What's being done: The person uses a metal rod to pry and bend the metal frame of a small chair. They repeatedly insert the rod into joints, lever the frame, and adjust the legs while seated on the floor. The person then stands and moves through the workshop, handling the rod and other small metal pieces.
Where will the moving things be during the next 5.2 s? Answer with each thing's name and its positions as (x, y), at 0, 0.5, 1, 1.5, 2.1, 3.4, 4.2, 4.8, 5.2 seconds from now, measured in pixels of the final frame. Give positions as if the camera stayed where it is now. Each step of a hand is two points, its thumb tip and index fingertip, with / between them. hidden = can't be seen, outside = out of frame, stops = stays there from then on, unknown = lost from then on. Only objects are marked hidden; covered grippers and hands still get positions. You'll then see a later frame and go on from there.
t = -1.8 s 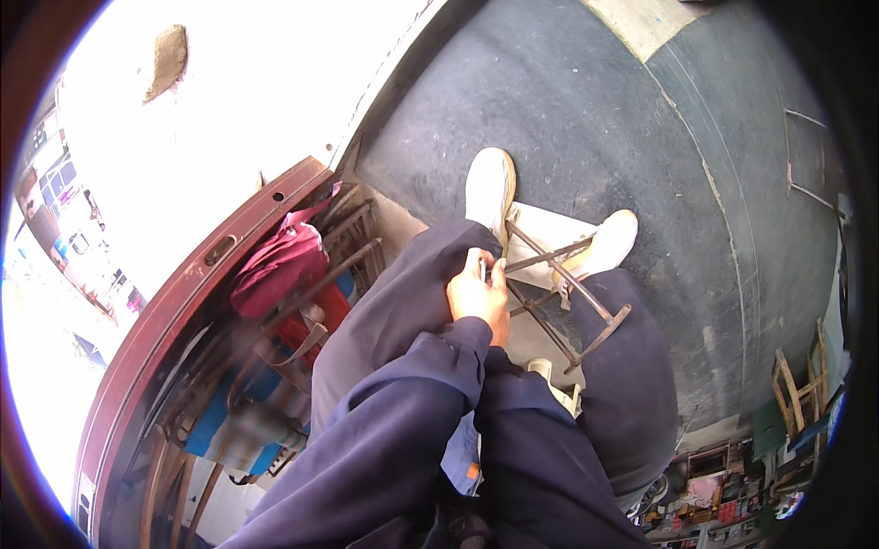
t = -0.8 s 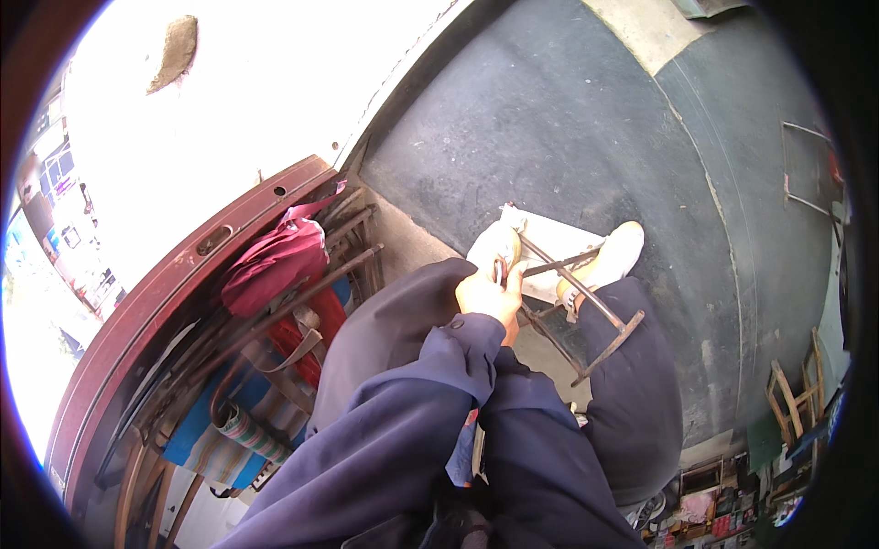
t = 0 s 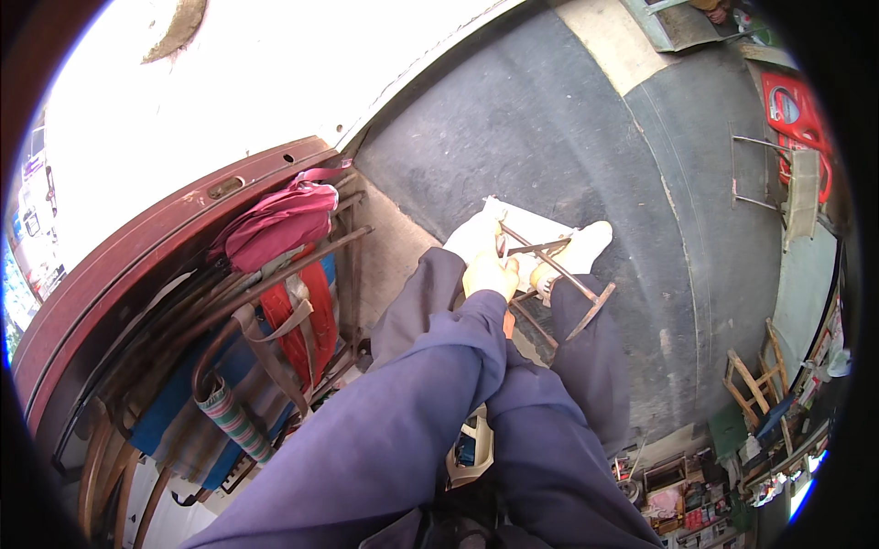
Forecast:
thin metal rod with hooked end: hidden hidden (511, 277) (504, 266) (498, 256) hidden hidden hidden hidden
left hand: (515, 260)/(495, 246) (517, 259)/(488, 231) (507, 269)/(482, 236) (507, 259)/(489, 234) (505, 261)/(488, 234) (499, 247)/(482, 231) (493, 244)/(483, 235) (492, 243)/(477, 235) (483, 238)/(469, 232)
right hand: (478, 296)/(486, 285) (488, 288)/(493, 274) (504, 288)/(488, 286) (495, 289)/(484, 287) (491, 294)/(490, 288) (479, 316)/(483, 314) (465, 311)/(472, 295) (448, 308)/(464, 289) (455, 284)/(474, 265)

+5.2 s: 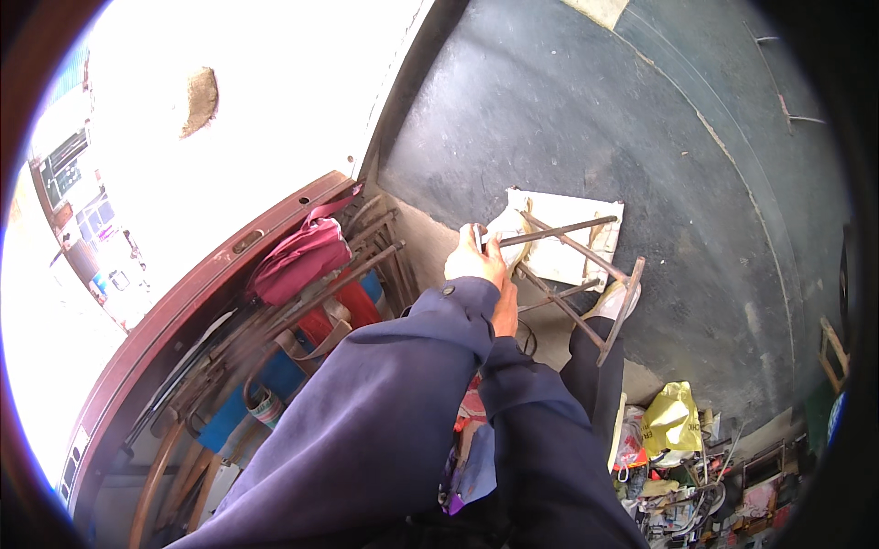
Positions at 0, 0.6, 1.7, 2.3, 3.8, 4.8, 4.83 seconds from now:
thin metal rod with hooked end: hidden (484, 233) (484, 246) (530, 256) hidden (532, 274) (532, 271)
left hand: (495, 235)/(481, 231) (509, 241)/(498, 243) (484, 260)/(484, 255) (527, 252)/(533, 251) (524, 251)/(528, 257) (510, 260)/(503, 256) (506, 260)/(498, 253)
right hand: (479, 287)/(499, 265) (473, 285)/(491, 263) (478, 299)/(489, 292) (538, 295)/(540, 279) (509, 304)/(524, 282) (535, 297)/(530, 285) (536, 299)/(531, 287)

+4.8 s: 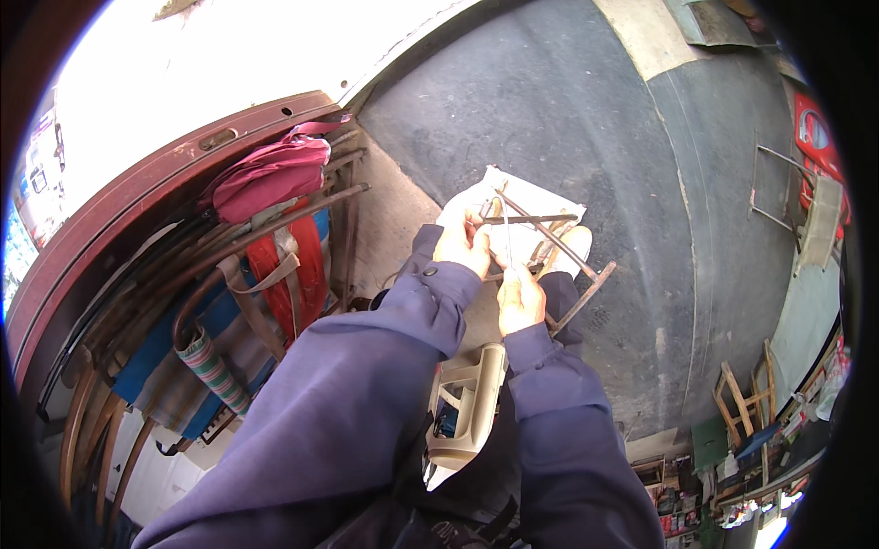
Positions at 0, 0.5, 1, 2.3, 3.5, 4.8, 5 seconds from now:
thin metal rod with hooked end: (508, 248) (537, 262) (553, 316) (556, 367) (556, 371) (549, 385) (558, 388)
left hand: (484, 231)/(478, 223) (484, 202)/(485, 198) (472, 202)/(478, 196) (557, 329)/(559, 336) (558, 335)/(566, 340) (560, 373)/(563, 370) (563, 388)/(565, 386)
right hand: (508, 274)/(502, 262) (537, 277)/(522, 271) (559, 327)/(534, 320) (548, 396)/(531, 390) (546, 391)/(529, 390) (537, 406)/(521, 400) (548, 406)/(529, 405)

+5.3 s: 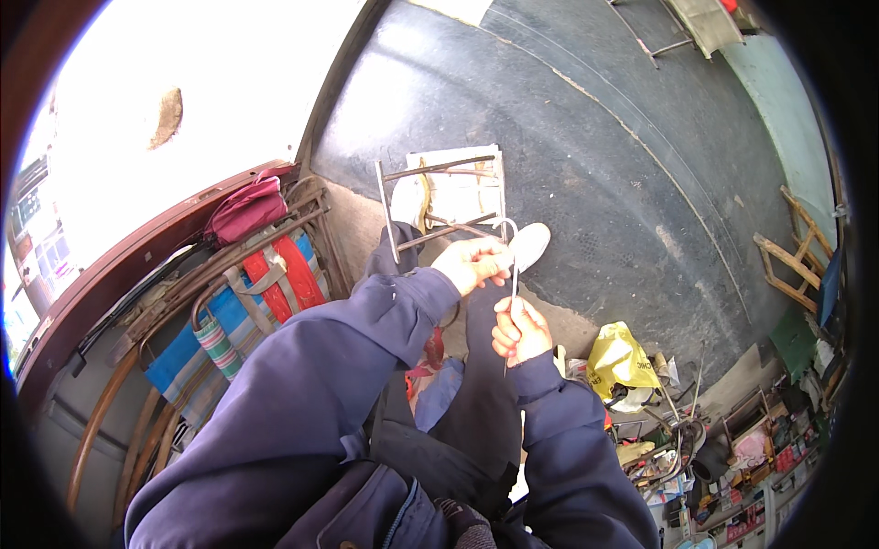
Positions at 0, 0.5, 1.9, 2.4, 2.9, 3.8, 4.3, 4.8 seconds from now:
thin metal rod with hooked end: (515, 272) (530, 269) (430, 258) (431, 290) (440, 279) stops
left hand: (506, 255)/(510, 262) (499, 217)/(508, 238) (389, 269)/(393, 250) (419, 290)/(425, 279) (439, 294)/(454, 279) (422, 256)/(433, 268) (409, 247)/(423, 258) (421, 259)/(435, 272)
right hand: (519, 297)/(500, 308) (536, 291)/(521, 308) (463, 286)/(447, 278) (451, 300)/(430, 295) (472, 306)/(456, 302) (459, 310)/(445, 304) (486, 292)/(454, 289) (466, 316)/(450, 311)

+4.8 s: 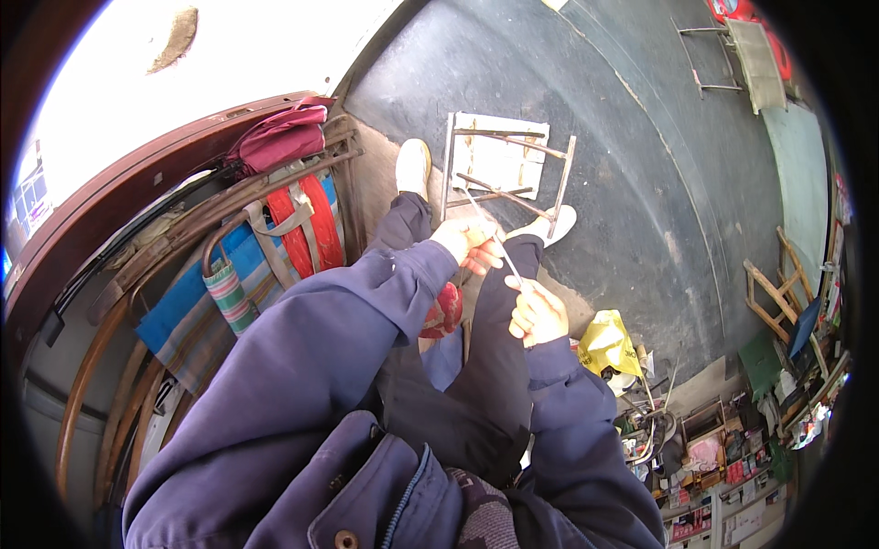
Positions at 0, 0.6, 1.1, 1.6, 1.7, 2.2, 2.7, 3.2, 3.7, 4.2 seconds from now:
small folding metal stool with beige canvas seat: (501, 162) (501, 162) (503, 161) (503, 162) (502, 164) (491, 178) (484, 176) (502, 213) (561, 224) (572, 229)
thin metal rod with hooked end: (503, 250) (593, 231) (597, 209) (589, 182) (589, 186) (596, 184) (572, 166) (582, 218) (625, 229) (622, 273)
left hand: (489, 223)/(496, 237) (425, 186)/(426, 180) (444, 169)/(431, 156) (449, 152)/(455, 174) (446, 160)/(459, 182) (493, 198)/(505, 223) (504, 268)/(495, 285) (491, 318)/(484, 315) (480, 205)/(498, 205) (529, 255)/(529, 228)
right hand: (531, 286)/(512, 279) (588, 243)/(577, 242) (589, 221)/(580, 220) (564, 203)/(564, 203) (564, 207)/(566, 210) (589, 208)/(583, 207) (571, 183)/(558, 186) (574, 228)/(569, 228) (604, 261)/(587, 260) (603, 295)/(589, 297)

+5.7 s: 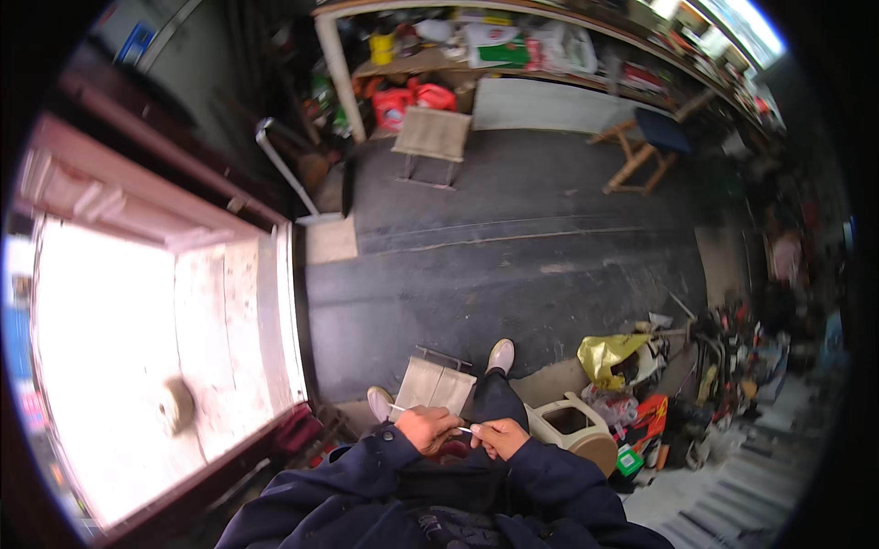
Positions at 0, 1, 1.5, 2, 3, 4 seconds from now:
thin metal rod with hooked end: (453, 427) (707, 309) (720, 209) (737, 201) (772, 223) (774, 184)
left hand: (455, 433)/(458, 424) (682, 307)/(680, 310) (705, 206)/(698, 216) (727, 197)/(722, 203) (770, 214)/(770, 211) (773, 175)/(773, 180)
right hand: (475, 427)/(475, 444) (729, 323)/(719, 319) (740, 235)/(736, 224) (753, 222)/(748, 219) (779, 240)/(771, 232) (781, 202)/(776, 198)

